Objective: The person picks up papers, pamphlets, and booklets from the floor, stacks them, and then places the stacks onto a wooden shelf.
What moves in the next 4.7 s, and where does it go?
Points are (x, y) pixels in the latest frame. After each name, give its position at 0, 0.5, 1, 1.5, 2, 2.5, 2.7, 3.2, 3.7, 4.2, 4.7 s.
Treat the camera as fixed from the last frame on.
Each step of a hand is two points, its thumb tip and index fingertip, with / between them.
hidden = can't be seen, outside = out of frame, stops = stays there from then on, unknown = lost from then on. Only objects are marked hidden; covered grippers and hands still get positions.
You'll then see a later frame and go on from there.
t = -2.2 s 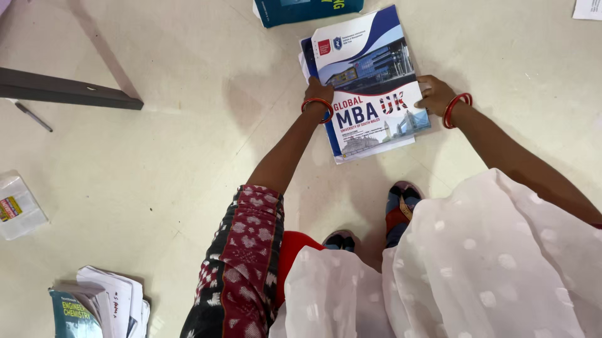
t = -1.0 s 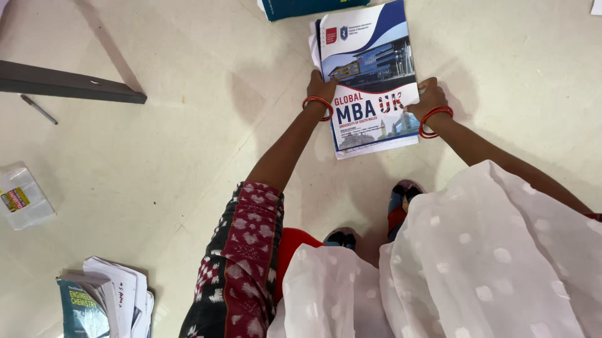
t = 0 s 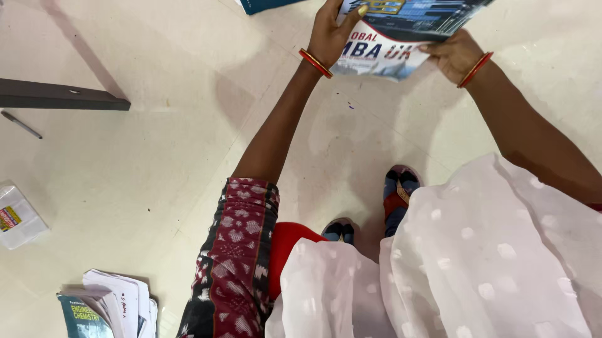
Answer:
Global MBA UK brochure stack: (400, 23) (400, 21) (400, 17) (379, 73) (385, 77) outside outside hidden hidden hidden hidden
left hand: (364, 10)/(363, 3) (347, 51)/(347, 38) (343, 44)/(336, 20) (340, 74)/(338, 69) (349, 75)/(336, 69) outside outside unknown
right hand: (422, 47)/(419, 30) (425, 45)/(424, 38) (425, 49)/(431, 38) (412, 80)/(407, 75) (403, 98)/(418, 73) (578, 59)/outside outside unknown

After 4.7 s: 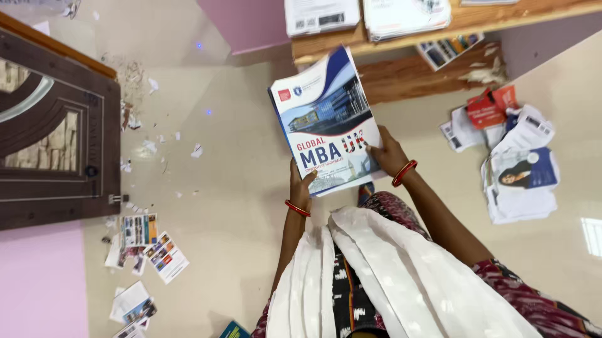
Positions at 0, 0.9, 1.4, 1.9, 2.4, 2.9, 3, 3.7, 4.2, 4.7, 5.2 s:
Global MBA UK brochure stack: (326, 122) outside outside outside outside outside outside outside outside outside outside
left hand: (316, 175)/(302, 153) (301, 12)/outside (296, 21)/(286, 3) (298, 26)/(286, 4) (297, 25)/(287, 20) (295, 24)/(288, 21) (295, 25)/(287, 22) (290, 30)/(287, 28) (295, 27)/(282, 14) (318, 35)/(320, 4) (319, 34)/(320, 4)
right hand: (368, 147)/(372, 127) outside (353, 2)/outside (353, 7)/outside (356, 11)/outside (366, 15)/(369, 24) (365, 16)/(368, 24) (361, 25)/(367, 27) (356, 22)/(364, 14) (332, 33)/(320, 5) (332, 28)/(322, 5)

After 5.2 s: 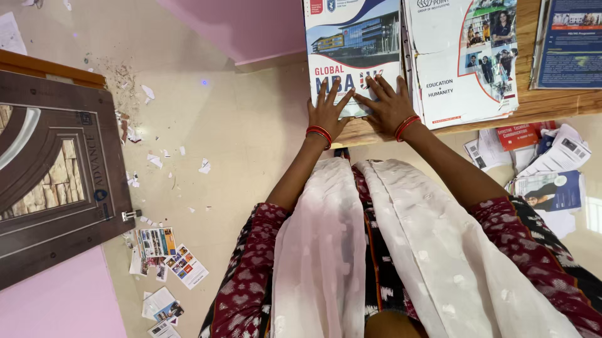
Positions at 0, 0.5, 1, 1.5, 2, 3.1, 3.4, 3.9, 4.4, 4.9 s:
left hand: (349, 121)/(352, 89) (343, 90)/(316, 68) (340, 86)/(306, 74) (338, 90)/(305, 77) (354, 143)/(333, 132) (287, 286)/(288, 284) (257, 312)/(257, 309) (198, 309)/(197, 302) (167, 312)/(164, 308) (201, 280)/(203, 276)
right hand: (366, 120)/(355, 94) (367, 105)/(376, 73) (375, 90)/(394, 65) (372, 96)/(389, 70) (361, 120)/(359, 98) outside outside outside (134, 309)/(132, 309) (183, 274)/(182, 273)

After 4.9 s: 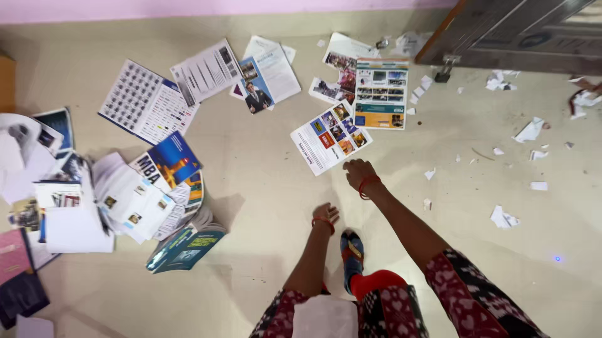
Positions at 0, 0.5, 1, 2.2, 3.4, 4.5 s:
white Awards and Ranking pamphlet: (330, 138) (328, 137) (320, 147) (313, 150) (304, 166) hidden
orange and teal PGDM pamphlet: (381, 94) (381, 94) (381, 94) (383, 99) (313, 141) (303, 148)
torn page with event photos: (340, 69) (340, 69) (340, 69) (340, 69) (340, 69) (338, 85)
left hand: (329, 204)/(331, 203) (318, 172)/(320, 172) (300, 163)/(303, 167) (292, 158)/(291, 154) (291, 147)/(296, 145) (284, 161)/(278, 148)
right hand: (348, 174)/(347, 169) (350, 157)/(339, 141) (329, 177)/(324, 158) (349, 139)/(353, 129) (314, 169)/(304, 159) (342, 121)/(341, 107)

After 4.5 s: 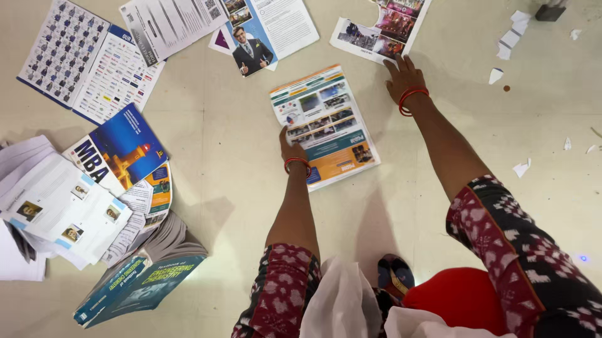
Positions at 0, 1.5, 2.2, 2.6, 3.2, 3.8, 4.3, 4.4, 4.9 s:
orange and teal PGDM pamphlet: (325, 127) (320, 131) (328, 121) (333, 119) (326, 116) (309, 93) (346, 71) (349, 78) hidden
torn page with event photos: (386, 23) (437, 157) (428, 114) (428, 101) (385, 107) (346, 101) (349, 98) (350, 101) (350, 119)
left hand: (295, 146)/(286, 127) (300, 154)/(277, 145) (304, 149)/(290, 119) (307, 148)/(300, 120) (315, 142)/(306, 123) (306, 114)/(308, 105) (312, 109)/(302, 96) (315, 112)/(307, 102) (316, 124)/(315, 118)
right hand: (387, 85)/(387, 61) (400, 188)/(416, 166) (399, 170)/(412, 148) (411, 150)/(413, 144) (359, 153)/(359, 141) (366, 113)/(381, 90) (369, 99)/(376, 84) (366, 105)/(373, 88) (373, 105)/(376, 104)

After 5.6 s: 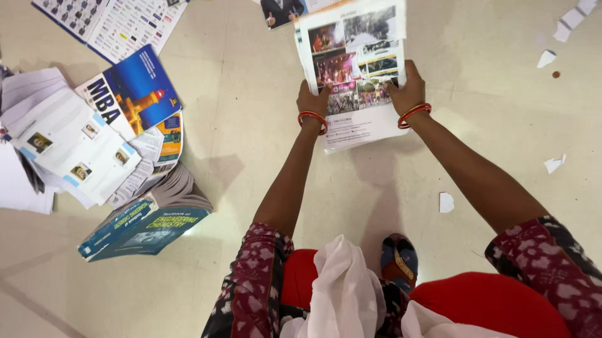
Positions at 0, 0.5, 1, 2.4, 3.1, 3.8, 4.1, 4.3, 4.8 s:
torn page with event photos: (357, 75) (329, 91) (326, 92) (334, 136) (343, 144) (343, 143) (342, 143) (343, 144) (347, 151)
blue and white pamphlet with suited man: (292, 9) (292, 9) (292, 9) (312, 48) (330, 93) (331, 95) (329, 96) (326, 96) (334, 103)
white leaflet with purple corner: outside outside outside (258, 62) (280, 57) stops
left hand: (329, 86)/(320, 87) (293, 108)/(289, 108) (290, 103)/(278, 91) (299, 82)/(293, 70) (299, 109)/(298, 106) (297, 107)/(293, 100) (297, 109)/(290, 105) (294, 109)/(283, 106) (305, 108)/(302, 104)
right hand: (387, 83)/(395, 68) (360, 87)/(364, 68) (307, 41)/(305, 21) (333, 98)/(327, 90) (384, 100)/(391, 89) (385, 95)/(392, 89) (378, 104)/(392, 83) (377, 105)/(388, 86) (374, 106)/(381, 104)

